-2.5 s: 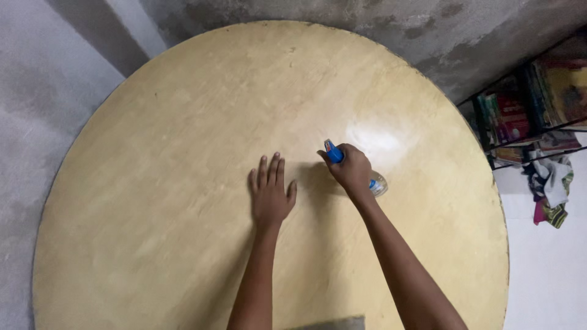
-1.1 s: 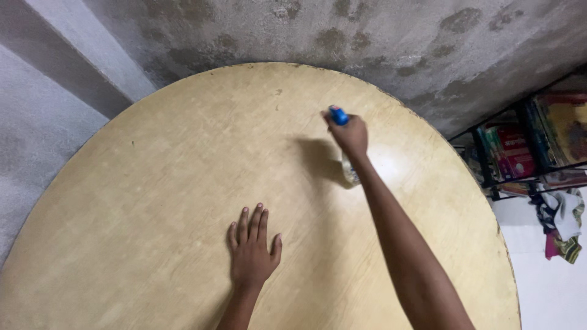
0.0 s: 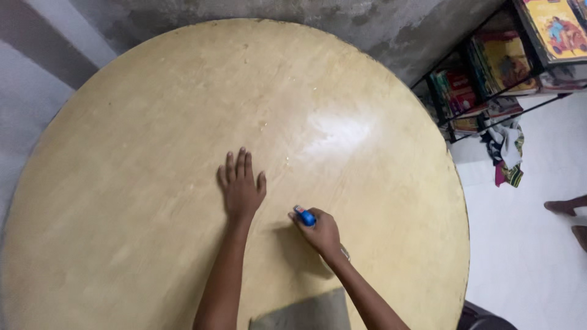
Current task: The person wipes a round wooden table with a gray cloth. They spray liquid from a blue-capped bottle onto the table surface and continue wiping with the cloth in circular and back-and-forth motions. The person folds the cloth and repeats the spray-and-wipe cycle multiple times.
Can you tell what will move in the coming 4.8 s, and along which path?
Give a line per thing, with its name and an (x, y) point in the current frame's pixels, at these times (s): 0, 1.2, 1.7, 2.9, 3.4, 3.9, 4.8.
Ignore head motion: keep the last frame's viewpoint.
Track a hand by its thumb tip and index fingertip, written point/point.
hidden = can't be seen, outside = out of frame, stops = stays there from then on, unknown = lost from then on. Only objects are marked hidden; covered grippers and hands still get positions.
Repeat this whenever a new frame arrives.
clear spray bottle with blue cap: (324, 239) outside outside outside stops
gray cloth: (303, 315) (303, 315) (303, 315) (303, 315) (315, 322) (309, 315) (314, 249)
left hand: (264, 175)/(248, 154) outside outside outside outside outside (323, 265)/(308, 240)
right hand: (291, 217)/(306, 228) outside outside outside outside outside (327, 264)/(324, 239)

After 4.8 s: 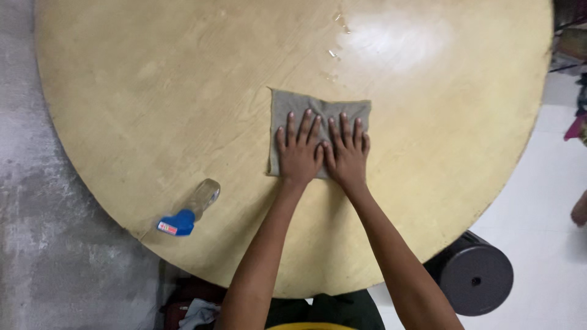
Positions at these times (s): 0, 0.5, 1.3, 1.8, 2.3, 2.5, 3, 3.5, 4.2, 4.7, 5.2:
gray cloth: (319, 137) (325, 111) (346, 144) (312, 104) (336, 113) (348, 91) (352, 54) (354, 53) (363, 54) (377, 77) outside
left hand: (322, 145)/(316, 117) (325, 115)/(324, 92) (352, 146)/(347, 123) (312, 104)/(305, 83) (340, 117)/(332, 95) (350, 93)/(344, 67) (353, 58)/(348, 33) (354, 53)/(345, 30) (364, 53)/(354, 31) (375, 75)/(353, 69) outside
right hand: (326, 144)/(332, 120) (329, 115)/(335, 92) (354, 145)/(359, 125) (316, 102)/(319, 77) (344, 114)/(347, 88) (355, 90)/(358, 64) (357, 53)/(360, 26) (359, 51)/(358, 24) (369, 52)/(369, 24) (376, 74)/(363, 53) outside

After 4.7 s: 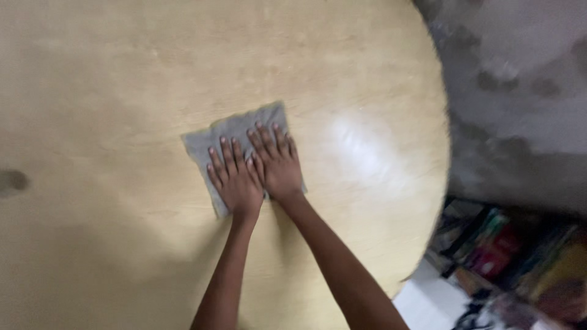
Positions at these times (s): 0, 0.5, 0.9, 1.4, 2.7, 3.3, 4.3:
gray cloth: (248, 160) (365, 124) (323, 160) (391, 118) (333, 134) (367, 132) (319, 118)
left hand: (250, 158)/(234, 139) (367, 127)/(364, 103) (327, 161)/(311, 141) (396, 120)/(393, 94) (330, 142)/(319, 118) (362, 134)/(363, 108) (314, 122)/(313, 97)
right hand: (252, 158)/(252, 131) (371, 123)/(376, 97) (330, 157)/(326, 132) (399, 119)/(403, 95) (336, 133)/(333, 108) (366, 128)/(372, 101) (320, 115)/(324, 88)

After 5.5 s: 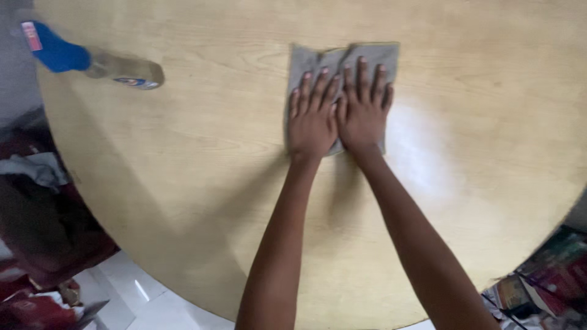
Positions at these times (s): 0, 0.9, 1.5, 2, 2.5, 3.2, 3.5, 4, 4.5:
gray cloth: (341, 99) (334, 96) (291, 144) (305, 91) (292, 103) (295, 105) (299, 111) (299, 121) (295, 121)
left hand: (335, 107)/(334, 77) (328, 106)/(329, 76) (299, 153)/(294, 123) (304, 100)/(304, 66) (292, 114)/(292, 80) (293, 113)/(295, 82) (298, 121)/(300, 89) (295, 126)/(296, 94) (288, 131)/(293, 98)
right hand: (341, 98)/(349, 67) (335, 98)/(343, 68) (300, 149)/(304, 122) (312, 94)/(321, 63) (298, 107)/(306, 75) (301, 108)/(310, 79) (306, 113)/(314, 85) (302, 117)/(311, 91) (297, 124)/(309, 95)

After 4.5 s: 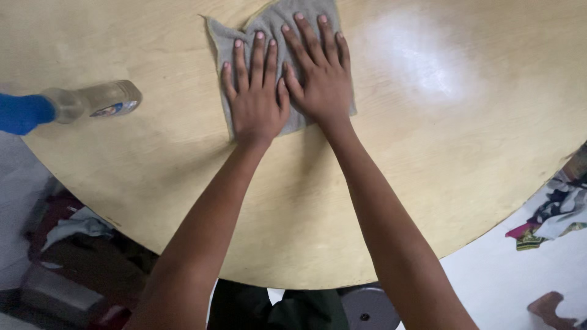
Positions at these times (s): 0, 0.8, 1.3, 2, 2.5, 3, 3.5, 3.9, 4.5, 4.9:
gray cloth: (284, 66) (269, 105) (209, 157) (274, 238) (248, 175) (247, 228) (244, 189) (255, 227) (285, 181) (271, 228)
left hand: (282, 81)/(271, 39) (248, 114)/(256, 78) (186, 179)/(189, 146) (262, 267)/(277, 244) (227, 204)/(243, 177) (237, 257)/(249, 231) (224, 215)/(237, 189) (248, 254)/(262, 230) (267, 210)/(284, 187) (265, 259)/(277, 235)
right hand: (288, 68)/(287, 26) (260, 109)/(277, 81) (196, 175)/(211, 149) (274, 261)/(291, 242) (241, 200)/(260, 179) (247, 251)/(263, 231) (235, 211)/(254, 190) (258, 250)/(275, 230) (279, 204)/(300, 186) (274, 254)/(286, 237)

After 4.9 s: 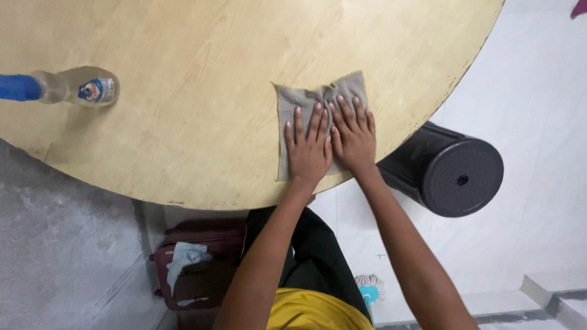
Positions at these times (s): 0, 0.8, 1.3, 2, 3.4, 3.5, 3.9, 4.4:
gray cloth: (323, 128) (339, 141) (323, 144) (335, 131) (335, 131) (335, 131) (342, 120) (344, 111)
left hand: (329, 137)/(324, 109) (319, 180)/(312, 147) (314, 201)/(283, 187) (350, 218)/(350, 206) (393, 169)/(384, 163) (385, 164)/(378, 161) (344, 131)/(327, 121) (336, 108)/(320, 83)
right hand: (333, 127)/(332, 104) (367, 150)/(384, 120) (370, 186)/(357, 159) (379, 237)/(360, 229) (443, 188)/(410, 151) (426, 171)/(402, 144) (374, 142)/(363, 112) (354, 121)/(350, 96)

